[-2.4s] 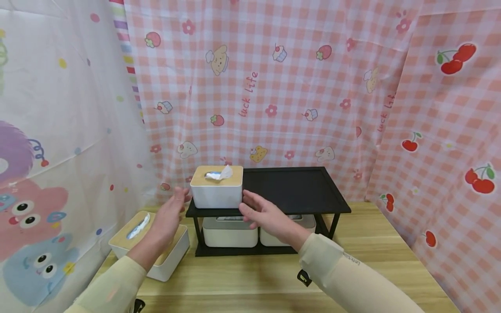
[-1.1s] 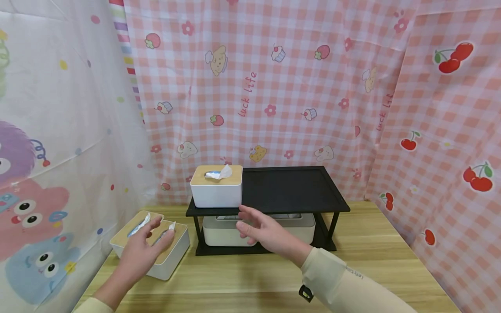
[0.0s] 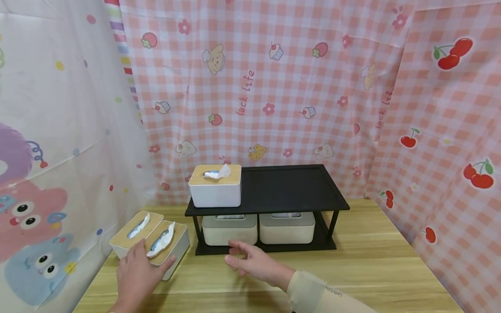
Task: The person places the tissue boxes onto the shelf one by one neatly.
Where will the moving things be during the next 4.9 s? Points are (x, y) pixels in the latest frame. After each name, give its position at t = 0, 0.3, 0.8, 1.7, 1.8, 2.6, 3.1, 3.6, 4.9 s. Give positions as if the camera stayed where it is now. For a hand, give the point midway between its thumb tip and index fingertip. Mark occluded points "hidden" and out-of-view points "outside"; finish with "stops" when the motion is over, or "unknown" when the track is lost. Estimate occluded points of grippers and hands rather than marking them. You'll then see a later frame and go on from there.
white tissue box with wooden lid: (165, 249) (166, 249) (172, 274) (246, 268) stops
left hand: (162, 244) (161, 243) (167, 269) (225, 266) (225, 267) (225, 258) stops
right hand: (226, 245) (228, 245) (228, 249) (269, 254) (271, 254) (271, 252) stops

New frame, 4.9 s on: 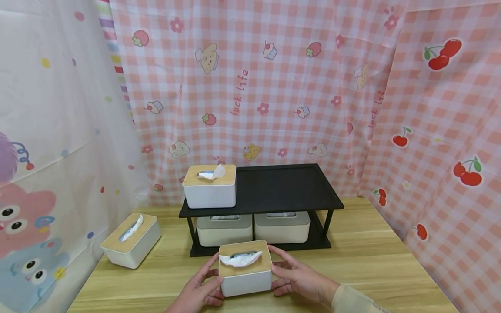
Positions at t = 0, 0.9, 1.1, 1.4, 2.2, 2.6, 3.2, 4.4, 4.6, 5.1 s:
white tissue box with wooden lid: (245, 268) (245, 266) (246, 265) (247, 263) (249, 258) (250, 255) (251, 254) (257, 243) (258, 240) (261, 233)
left hand: (220, 259) (221, 257) (221, 256) (222, 254) (225, 249) (225, 247) (227, 245) (230, 235) (232, 233) (234, 227)

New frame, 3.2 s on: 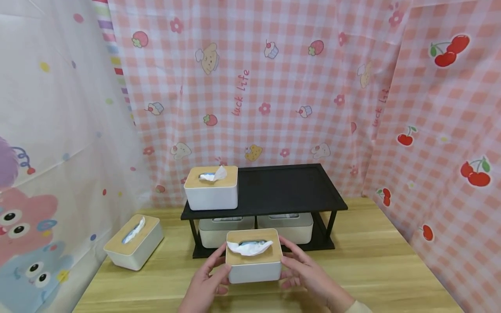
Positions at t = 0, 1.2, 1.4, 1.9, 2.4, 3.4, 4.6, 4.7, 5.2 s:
white tissue box with wooden lid: (254, 256) (259, 246) (260, 242) (263, 235) (268, 226) (274, 211) (272, 199) (272, 198) (268, 193)
left hand: (229, 247) (232, 237) (234, 235) (236, 229) (240, 220) (246, 205) stops
right hand: (277, 240) (285, 230) (287, 227) (289, 222) (294, 213) (299, 202) (296, 201) (296, 200) (292, 199)

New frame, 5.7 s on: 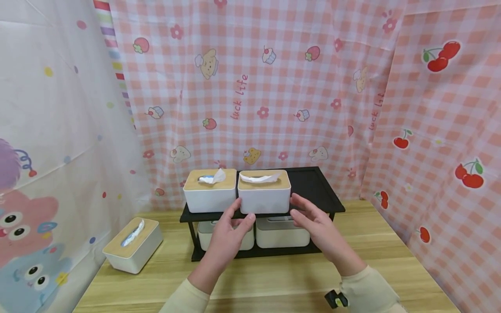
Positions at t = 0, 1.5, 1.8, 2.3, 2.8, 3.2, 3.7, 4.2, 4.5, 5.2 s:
left hand: (247, 203) (246, 203) (245, 206) (229, 219) (202, 237) (176, 247) (136, 258) (118, 253) (118, 247) (128, 240)
right hand: (289, 200) (287, 200) (286, 201) (274, 214) (255, 232) (234, 243) (214, 252) (203, 260) (204, 260) (209, 260)

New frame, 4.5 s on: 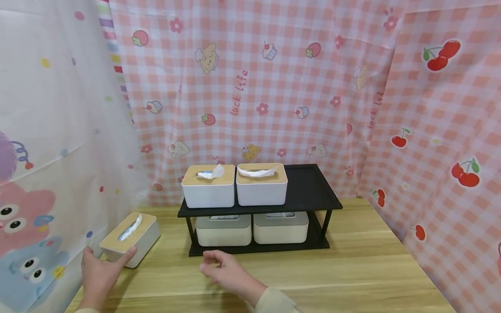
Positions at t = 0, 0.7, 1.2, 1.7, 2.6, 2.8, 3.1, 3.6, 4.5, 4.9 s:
white tissue box with wooden lid: (131, 239) (133, 238) (136, 245) (148, 264) (199, 278) (212, 277) (230, 273) (256, 270) (266, 269) (268, 267)
left hand: (116, 242) (126, 235) (128, 241) (138, 257) (188, 269) (198, 267) (212, 267) (235, 263) (244, 264) (245, 262)
right hand: (202, 256) (207, 256) (210, 257) (216, 256) (234, 258) (242, 260) (255, 261) (278, 259) (289, 260) (292, 259)

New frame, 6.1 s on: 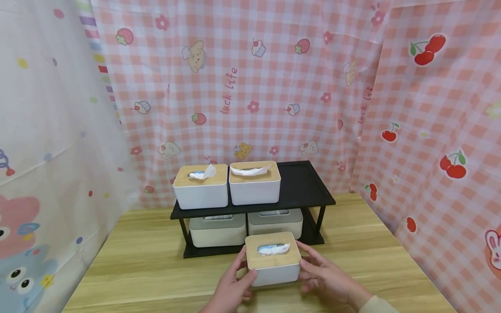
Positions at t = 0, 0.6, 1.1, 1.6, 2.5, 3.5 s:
white tissue box with wooden lid: (273, 258) (293, 244) (317, 219) (319, 201) (310, 187) hidden
left hand: (250, 251) (269, 240) (291, 219) (293, 199) (293, 196) unknown
right hand: (295, 245) (316, 233) (341, 212) (341, 194) (328, 186) unknown

